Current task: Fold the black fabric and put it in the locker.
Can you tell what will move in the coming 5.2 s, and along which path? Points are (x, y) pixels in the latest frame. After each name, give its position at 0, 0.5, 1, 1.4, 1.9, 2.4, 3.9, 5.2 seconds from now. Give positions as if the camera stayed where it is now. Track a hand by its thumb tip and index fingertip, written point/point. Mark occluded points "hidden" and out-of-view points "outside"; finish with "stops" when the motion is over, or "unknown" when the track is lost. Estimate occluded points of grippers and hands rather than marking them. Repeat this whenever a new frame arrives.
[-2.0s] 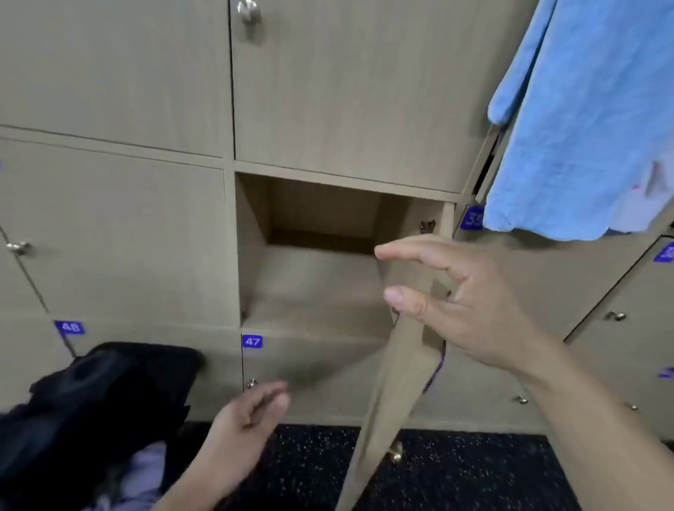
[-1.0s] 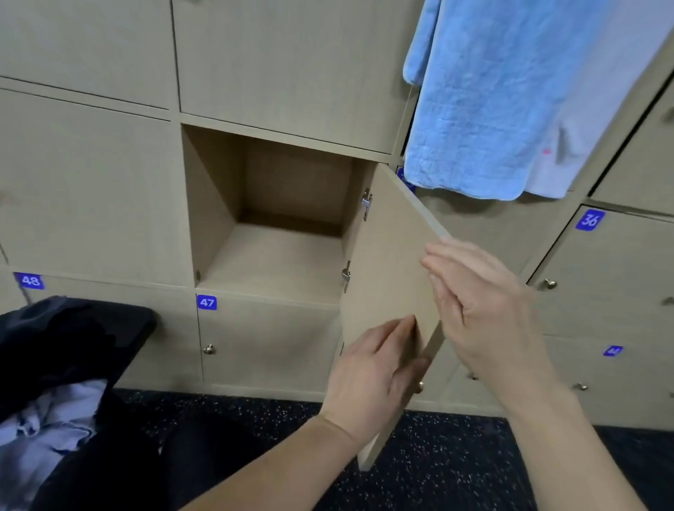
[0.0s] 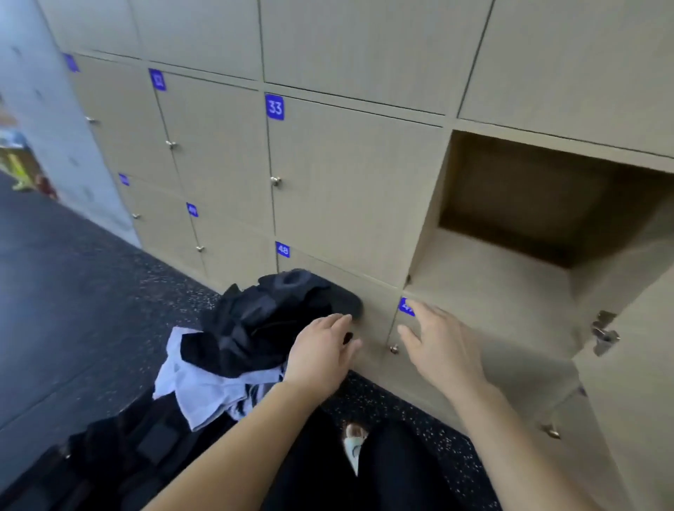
black fabric sleeve with gray ring: (261, 308) (261, 308) (255, 315) (260, 307) (295, 282) (356, 258) (467, 313) (485, 305)
left hand: (360, 335)/(349, 308) (241, 324)/(230, 312) (245, 333)/(235, 321) (243, 333)/(231, 322) (273, 276)/(268, 289) (328, 236)/(333, 236) (461, 295)/(455, 283) (350, 314)/(344, 298)
right hand: (402, 318)/(407, 293) (285, 296)/(292, 280) (273, 300)/(281, 294) (271, 288)/(270, 293) (311, 259)/(306, 260) (391, 218)/(393, 226) (491, 304)/(496, 302) (383, 306)/(380, 294)

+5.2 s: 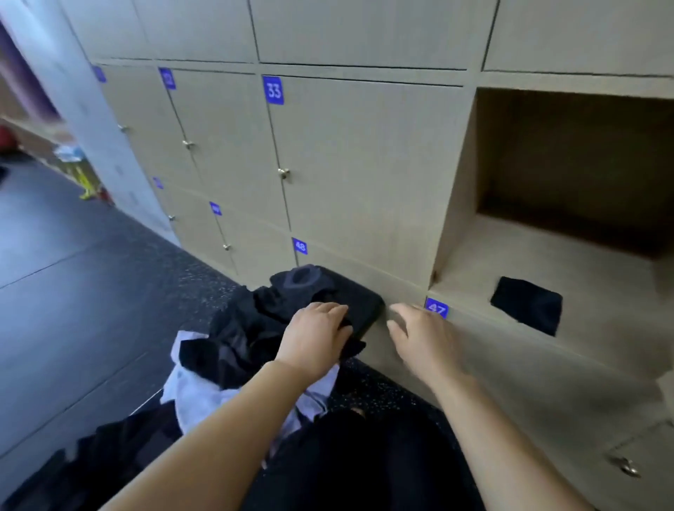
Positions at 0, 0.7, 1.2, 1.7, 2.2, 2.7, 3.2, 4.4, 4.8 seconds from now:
black fabric sleeve with gray ring: (302, 280) (302, 280) (300, 280) (292, 274) (276, 191) (273, 121) (300, 153) (418, 232) (472, 268)
left hand: (351, 323)/(346, 304) (274, 294)/(272, 286) (285, 286)/(276, 286) (264, 266)/(261, 256) (230, 167)/(234, 168) (204, 45)/(245, 86) (265, 130)/(276, 138) (399, 200)/(405, 216) (448, 243)/(463, 243)
right hand: (390, 313)/(389, 299) (319, 270)/(324, 268) (311, 264)/(320, 266) (312, 243)/(309, 250) (297, 145)/(301, 151) (292, 39)/(302, 45) (334, 105)/(351, 95) (435, 251)/(430, 240) (519, 266)/(504, 281)

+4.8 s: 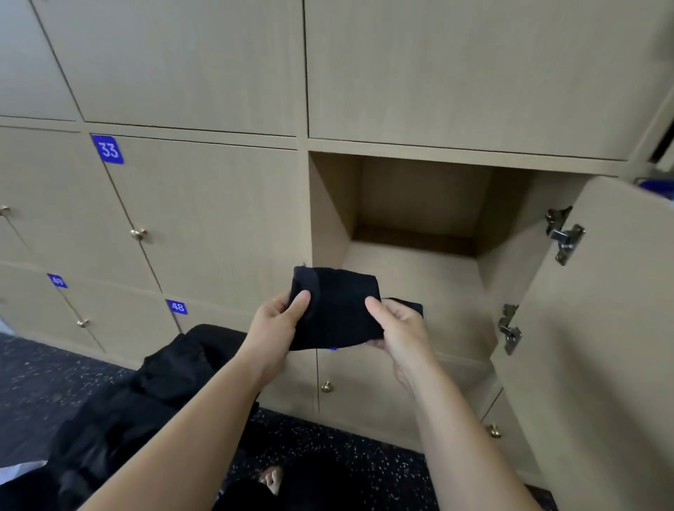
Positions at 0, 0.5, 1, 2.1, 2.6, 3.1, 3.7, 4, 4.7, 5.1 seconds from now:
black fabric sleeve with gray ring: (335, 308) (393, 336) (399, 314) (396, 322) (401, 313) stops
black fabric sleeve: hidden hidden hidden hidden hidden (134, 400) (134, 400) (124, 408) (118, 369) (106, 336)
left hand: (305, 292)/(320, 289) (372, 333)/(379, 331) (384, 301)/(386, 299) (379, 315)/(384, 299) (351, 323)/(343, 306) (189, 421)/(182, 395) (93, 438)/(91, 420) (110, 430)/(109, 420) (72, 369)/(106, 401) (50, 310)/(62, 335)
right hand: (366, 302)/(359, 317) (419, 333)/(422, 343) (421, 305)/(420, 308) (413, 340)/(409, 324) (381, 320)/(382, 311) (230, 391)/(235, 372) (141, 398)/(151, 388) (126, 407)/(146, 391) (124, 337)/(117, 345) (159, 286)/(159, 299)

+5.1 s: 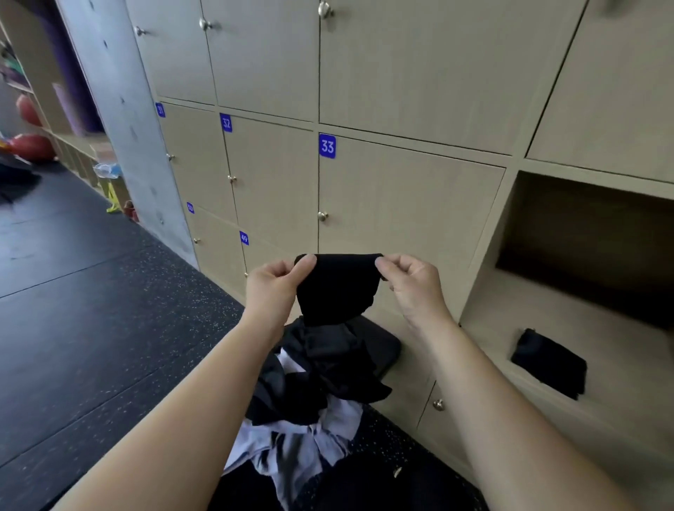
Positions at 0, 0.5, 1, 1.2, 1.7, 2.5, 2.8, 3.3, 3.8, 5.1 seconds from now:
black fabric sleeve: (337, 288) (347, 266) (360, 251) (364, 251) (370, 298) (443, 309) (506, 342) (554, 375) (544, 361) (547, 358)
left hand: (312, 258)/(311, 277) (326, 226)/(331, 233) (344, 246)/(352, 263) (348, 258)/(351, 259) (382, 263)/(362, 259) (420, 269)/(409, 296) (483, 333)/(489, 340) (532, 355)/(541, 358) (529, 339)/(538, 337) (497, 344)/(495, 317)
right hand: (378, 261)/(374, 272) (390, 220)/(388, 237) (389, 239)/(383, 235) (396, 237)/(390, 229) (378, 270)/(374, 264) (472, 320)/(472, 309) (536, 355)/(537, 359) (593, 387)/(591, 383) (578, 363)/(576, 361) (536, 353)/(542, 332)

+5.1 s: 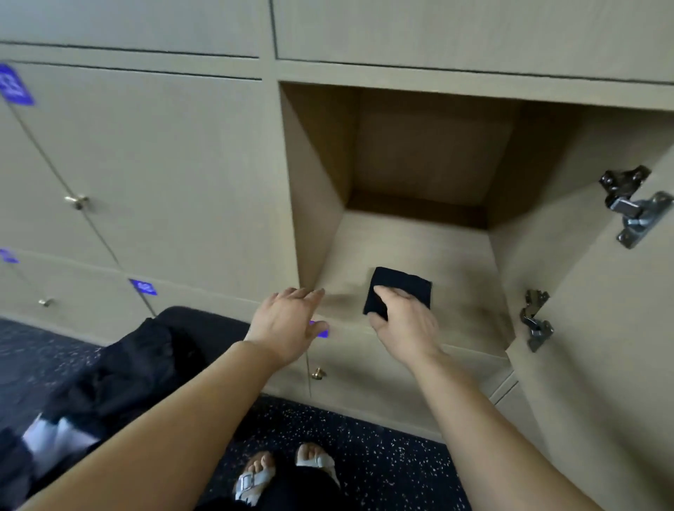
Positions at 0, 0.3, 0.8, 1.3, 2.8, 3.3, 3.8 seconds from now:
left hand: (329, 314)/(325, 280) (192, 390)/(184, 338) outside outside outside outside outside
right hand: (371, 309)/(375, 280) (259, 358)/(267, 324) outside/(103, 460) (9, 492)/(41, 479) (2, 337)/outside outside outside

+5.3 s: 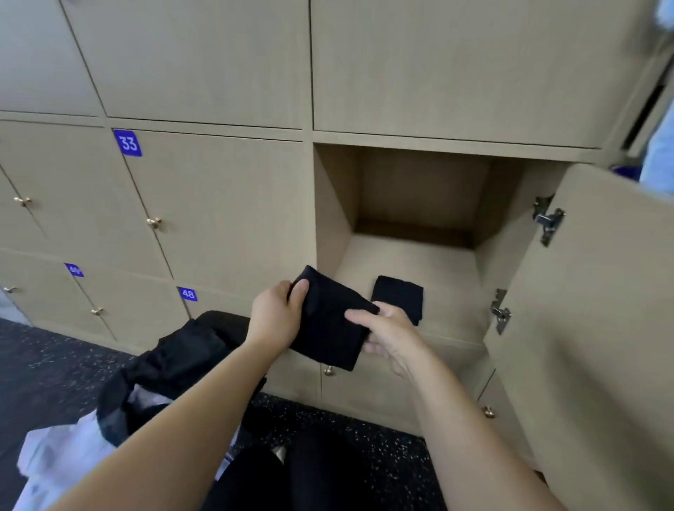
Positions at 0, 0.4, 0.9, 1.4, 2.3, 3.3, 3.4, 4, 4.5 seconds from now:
black fabric sleeve with gray ring: (331, 318) (359, 323) (395, 302) (394, 308) (395, 316) (406, 294) stops
black fabric sleeve with gray patch: (121, 411) (121, 411) (121, 411) (121, 411) (121, 411) (121, 411) (121, 411) (116, 413) (23, 313)
left hand: (301, 278)/(294, 306) (337, 281)/(337, 305) (375, 289)/(386, 284) (379, 287)/(383, 281) (379, 297)/(384, 279) (107, 405)/(103, 378) (71, 432)/(66, 404) (51, 472)/(51, 447) (54, 425)/(53, 399)
right hand: (346, 316)/(347, 310) (382, 324)/(386, 328) (420, 295)/(420, 297) (417, 295)/(418, 292) (417, 300)/(410, 283) (203, 359)/(196, 342) (176, 379)/(172, 362) (107, 399)/(133, 398) (79, 283)/(78, 290)

